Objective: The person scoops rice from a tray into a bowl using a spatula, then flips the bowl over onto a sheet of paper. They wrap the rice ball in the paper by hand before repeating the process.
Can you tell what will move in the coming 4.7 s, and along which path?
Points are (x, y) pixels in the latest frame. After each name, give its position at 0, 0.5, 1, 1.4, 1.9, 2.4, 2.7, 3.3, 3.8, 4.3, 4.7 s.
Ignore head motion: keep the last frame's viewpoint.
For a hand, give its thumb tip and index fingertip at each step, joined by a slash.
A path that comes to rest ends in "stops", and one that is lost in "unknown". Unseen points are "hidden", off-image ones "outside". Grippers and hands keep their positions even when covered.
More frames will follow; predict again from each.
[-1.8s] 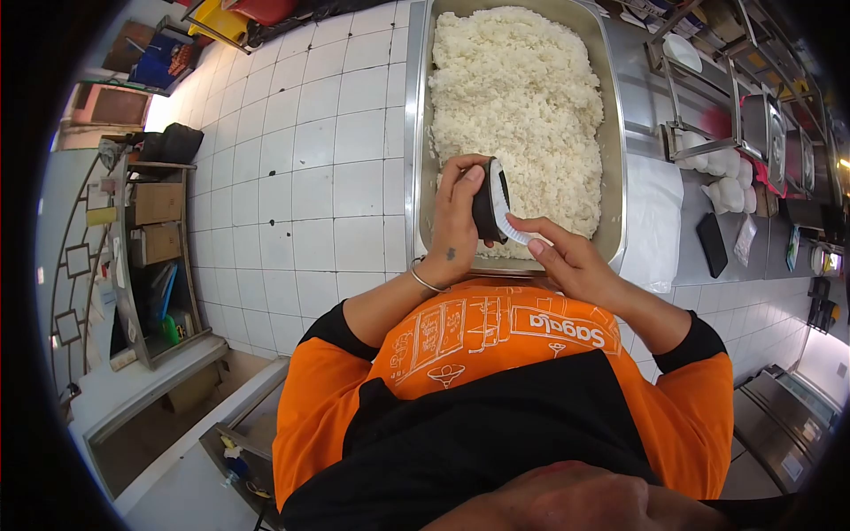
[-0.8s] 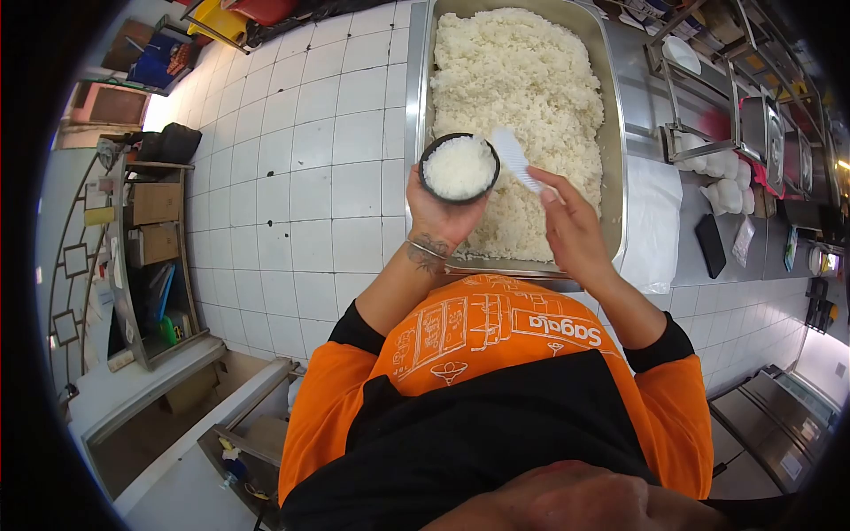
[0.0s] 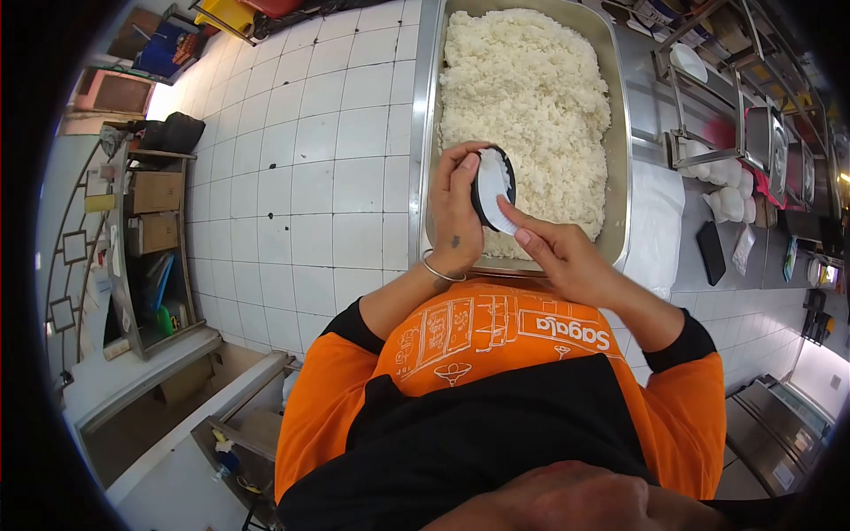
small black bowl: (491, 189) (466, 180) (652, 224) (650, 230) (712, 214) stops
white plastic rice paddle: (502, 207) (530, 176) (551, 209) stops
molded rice ball: (493, 170) (468, 177) (643, 221) (643, 225) (642, 229) (642, 229) (642, 229) (643, 261) stops
white wrapping paper sheet: (655, 228) (655, 228) (655, 228) (655, 228) (655, 228) (661, 231) (666, 235) (655, 260) (655, 255) (651, 244) (656, 250)
left hand: (466, 153)/(485, 146) (427, 154)/(453, 145) (580, 170)/(575, 144) (656, 244)/(664, 244) (619, 277)/(620, 268) (625, 270)/(622, 266) (633, 266)/(631, 258) (606, 277)/(604, 276) (607, 264)/(600, 269) (635, 277)/(640, 265) (639, 297)/(641, 281)
right hand: (522, 223)/(504, 191) (540, 195)/(530, 186) (679, 210)/(648, 189) (627, 241)/(644, 210) (679, 233)/(694, 212) (674, 269)/(674, 260) (667, 269)/(668, 246) (676, 262)/(672, 260) (672, 249)/(676, 242) (656, 211)/(655, 199) (663, 219)/(665, 208)

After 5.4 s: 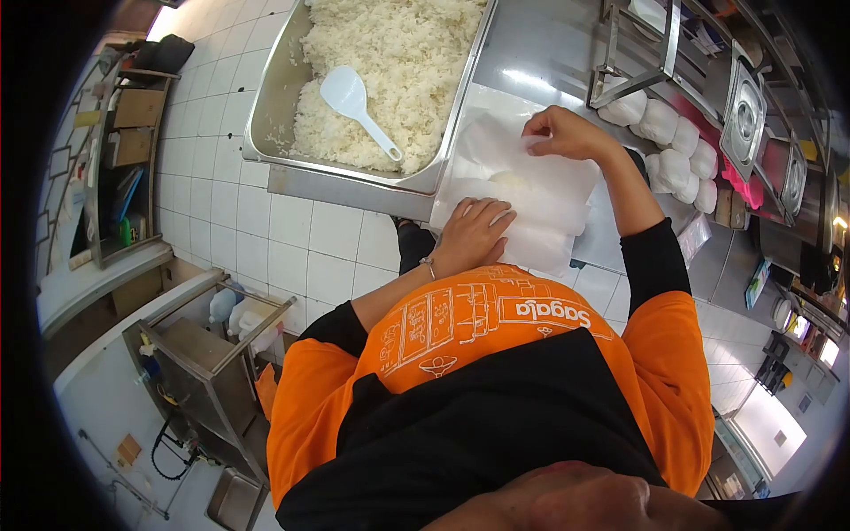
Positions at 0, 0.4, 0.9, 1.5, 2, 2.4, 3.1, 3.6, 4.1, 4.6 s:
molded rice ball: (509, 187) hidden hidden hidden hidden (524, 204) (526, 187) stops
white wrapping paper sheet: (518, 183) (509, 209) (513, 211) (511, 215) (519, 223) (522, 220) (523, 206) stops
left hand: (502, 236)/(512, 212) (497, 236)/(509, 209) (491, 238)/(501, 221) (458, 213)/(468, 204) (490, 228)/(507, 194) (492, 221)/(499, 198) (490, 186)/(495, 183) (479, 175)/(489, 171) (496, 177)/(489, 174) (490, 182)/(490, 172)
right hand: (535, 149)/(533, 138) (526, 190)/(518, 174) (529, 229)/(510, 206) (538, 229)/(517, 205) (554, 239)/(545, 212) (551, 235)/(551, 205) (562, 214)/(555, 191) (568, 210)/(563, 197) (563, 193)/(569, 190) (565, 203)/(569, 194)

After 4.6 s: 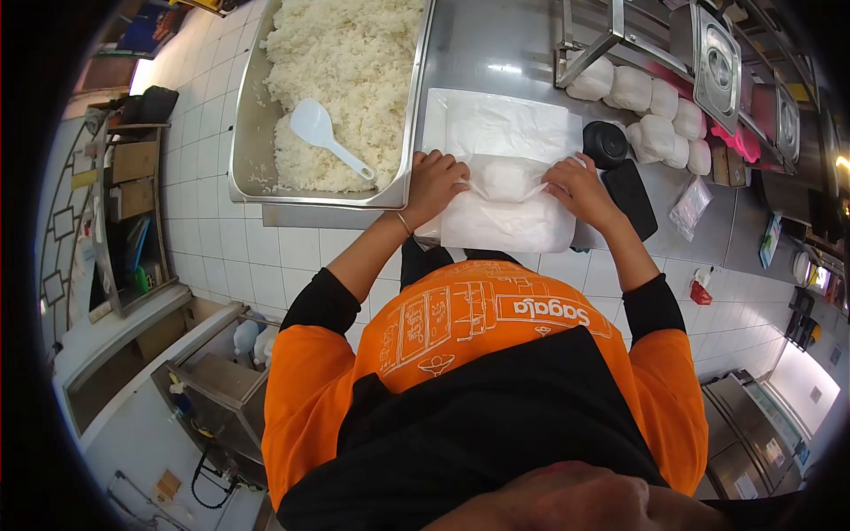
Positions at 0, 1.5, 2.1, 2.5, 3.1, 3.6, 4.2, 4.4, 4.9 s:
white wrapping paper sheet: (506, 198) (505, 195) (502, 188) (506, 183) stops
left hand: (467, 183)/(464, 174) (459, 187)/(471, 173) (467, 163)/(464, 152) (470, 163)/(466, 140) (484, 153)/(489, 145) (481, 179)/(473, 143) (476, 175)/(462, 156) (473, 171)/(463, 153) (476, 163)/(487, 148)
right hand: (547, 191)/(549, 181) (540, 177)/(551, 164) (535, 175)/(548, 159) (540, 172)/(548, 154) (544, 172)/(549, 155) (546, 172)/(552, 155) (546, 172)/(551, 154) (546, 169)/(550, 152) (546, 169)/(535, 151)

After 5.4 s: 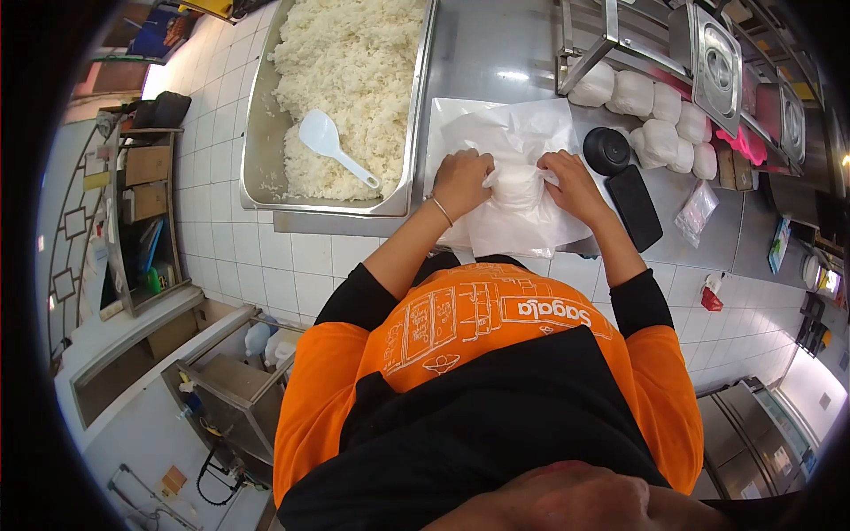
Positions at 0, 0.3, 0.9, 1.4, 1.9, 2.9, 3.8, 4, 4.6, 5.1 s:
molded rice ball: (515, 187) (515, 183) (515, 185) (512, 184) (512, 185) (531, 176) (505, 204) (494, 198) (519, 190) (687, 182)
white wrapping paper sheet: (515, 187) (515, 183) (515, 185) (512, 184) (512, 185) (531, 176) (507, 204) (496, 198) (519, 190) (687, 182)
left hand: (484, 181)/(486, 166) (483, 182)/(475, 170) (478, 189)/(482, 188) (483, 191)/(482, 185) (487, 185)/(476, 179) (503, 179)/(513, 176) (496, 175)/(518, 180) (506, 178)/(505, 176) (493, 168)/(507, 176) (516, 180)/(539, 172)
right hand: (550, 180)/(541, 163) (558, 176)/(552, 160) (555, 187)/(552, 184) (550, 191)/(548, 183) (543, 183)/(561, 184) (558, 170)/(552, 148) (526, 198)/(536, 180) (531, 187)/(543, 174) (513, 196)/(520, 178) (689, 173)/(686, 170)

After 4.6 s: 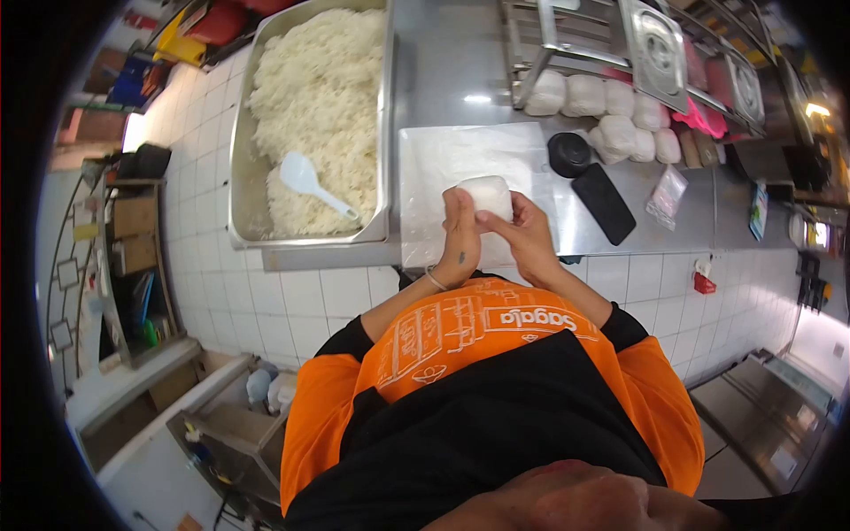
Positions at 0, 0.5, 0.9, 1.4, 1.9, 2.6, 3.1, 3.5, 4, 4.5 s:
small black bowl: (568, 154) (568, 154) (568, 154) (568, 154) (511, 155) (202, 239) (218, 213) (214, 215) (217, 215) (210, 214)
white plastic rice paddle: (313, 186) (313, 186) (313, 186) (313, 186) (313, 186) (295, 173) (319, 218) (266, 231) (279, 207) (302, 201)
molded rice ball: (486, 202) (650, 168) (650, 141) (647, 137) hidden hidden hidden hidden hidden hidden
white wrapping paper sheet: (486, 202) (650, 168) (650, 141) (647, 137) hidden hidden hidden hidden hidden hidden
left hand: (460, 185)/(475, 192) (482, 193)/(504, 184) (475, 195)/(487, 183) (458, 214)/(453, 173) (440, 176)/(468, 173) (182, 247)/(196, 216) (196, 220)/(215, 193) (192, 225)/(211, 196) stops
right hand: (482, 208)/(487, 192) (651, 159)/(649, 157) (648, 130)/(664, 144) (606, 150)/(618, 132) (517, 182)/(522, 129) (311, 177)/(314, 165) (322, 210)/(341, 214) (278, 226)/(287, 222) (285, 200)/(301, 193) (302, 198)/(317, 194)

